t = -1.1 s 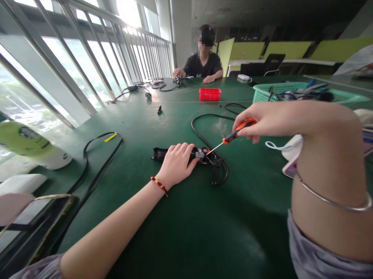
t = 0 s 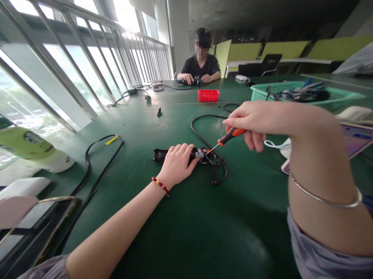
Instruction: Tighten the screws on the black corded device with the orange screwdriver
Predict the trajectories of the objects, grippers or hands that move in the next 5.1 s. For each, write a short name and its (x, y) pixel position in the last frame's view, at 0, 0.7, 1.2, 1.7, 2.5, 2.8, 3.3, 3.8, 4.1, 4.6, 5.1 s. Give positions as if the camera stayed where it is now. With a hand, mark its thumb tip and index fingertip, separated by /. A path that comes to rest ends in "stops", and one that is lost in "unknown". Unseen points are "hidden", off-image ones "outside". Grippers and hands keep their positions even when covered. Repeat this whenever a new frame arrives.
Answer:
orange and black screwdriver: (226, 138) (224, 136) (224, 139) (237, 133) (226, 135) (225, 135) (225, 135) (226, 134) (224, 134) (213, 135) (214, 135)
right hand: (220, 127)/(227, 136) (220, 139)/(217, 128) (216, 138)/(221, 142) (239, 135)/(233, 137) (231, 137)/(219, 136) (231, 137)/(219, 137) (229, 136)/(221, 137) (230, 136)/(222, 138) (228, 136)/(220, 137) (211, 121)/(214, 125) (212, 120)/(217, 126)

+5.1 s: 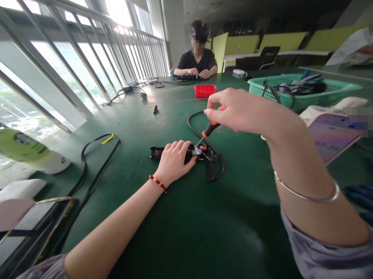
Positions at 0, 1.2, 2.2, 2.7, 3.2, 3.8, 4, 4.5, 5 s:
orange and black screwdriver: (209, 130) hidden (231, 131) (216, 127) (229, 128) (203, 132) (199, 146) (206, 192) (234, 177)
left hand: (195, 156)/(192, 145) (193, 97)/(203, 81) (211, 111)/(214, 81) (204, 107)/(204, 88) (207, 106)/(212, 94) (176, 85)/(183, 69) (175, 104)/(187, 89) (191, 151)/(191, 146) (189, 150)/(189, 150)
right hand: (206, 115)/(212, 121) (191, 83)/(175, 88) (248, 94)/(203, 83) (244, 99)/(207, 94) (250, 99)/(213, 98) (201, 143)/(189, 116) (196, 161)/(191, 143) (208, 206)/(206, 196) (235, 183)/(232, 179)

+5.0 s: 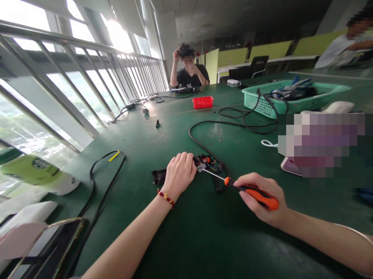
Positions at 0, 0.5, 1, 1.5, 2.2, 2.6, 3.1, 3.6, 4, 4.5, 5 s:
left hand: (193, 162)/(193, 161) (193, 162)/(191, 165) (193, 161)/(194, 163) (196, 160)/(197, 159) (199, 171)/(200, 158) stops
right hand: (241, 193)/(237, 189) (240, 193)/(237, 192) (240, 192)/(246, 176) (240, 190)/(244, 178) (240, 191)/(242, 173) (239, 189)/(242, 170) (239, 189)/(242, 169) (238, 188)/(242, 169) (239, 189)/(245, 168) stops

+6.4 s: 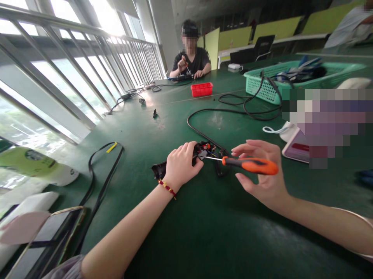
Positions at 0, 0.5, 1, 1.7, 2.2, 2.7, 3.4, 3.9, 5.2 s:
right hand: (236, 174)/(247, 146) (235, 173)/(245, 148) (235, 171)/(238, 156) (236, 174)/(243, 147) (235, 169)/(236, 157) (233, 171)/(231, 167) (233, 171)/(232, 166) (232, 173)/(233, 155) (234, 171)/(235, 163)

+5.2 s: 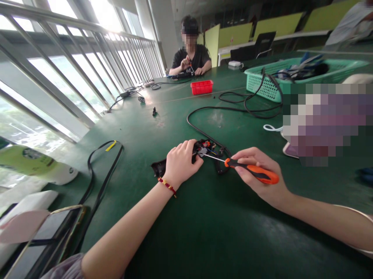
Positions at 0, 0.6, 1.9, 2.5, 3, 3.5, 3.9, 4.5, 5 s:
orange and black screwdriver: (239, 166) (239, 168) (238, 169) (274, 159) (249, 184) (256, 197) (241, 147) (239, 167) (237, 166)
right hand: (235, 169)/(236, 161) (236, 171)/(237, 154) (235, 173)/(232, 169) (298, 153)/(266, 142) (248, 193)/(240, 188) (254, 204)/(242, 202) (242, 147)/(241, 149) (242, 171)/(237, 165) (245, 173)/(235, 165)

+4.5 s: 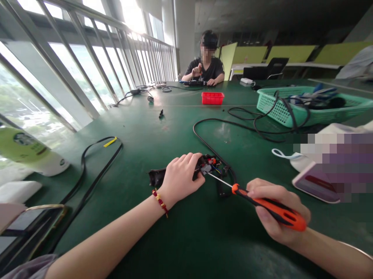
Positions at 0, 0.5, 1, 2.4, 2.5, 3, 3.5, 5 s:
orange and black screwdriver: (249, 198) (248, 197) (247, 197) (247, 192) (249, 186) (248, 187) (245, 193) (244, 178)
black corded device: (186, 170) (186, 171) (187, 170) (186, 170) (186, 170) (187, 170) (188, 166) (185, 160)
left hand: (198, 172)/(201, 157) (198, 172)/(201, 157) (198, 172)/(201, 157) (198, 171)/(201, 157) (198, 171)/(201, 157) (198, 171)/(201, 157) (198, 169)/(205, 154) (196, 162)/(196, 150)
right hand: (252, 203)/(248, 197) (256, 207)/(246, 195) (245, 201)/(247, 185) (244, 194)/(251, 177) (245, 195)/(260, 169) (245, 198)/(256, 174) (243, 195)/(246, 183) (248, 180)/(240, 180)

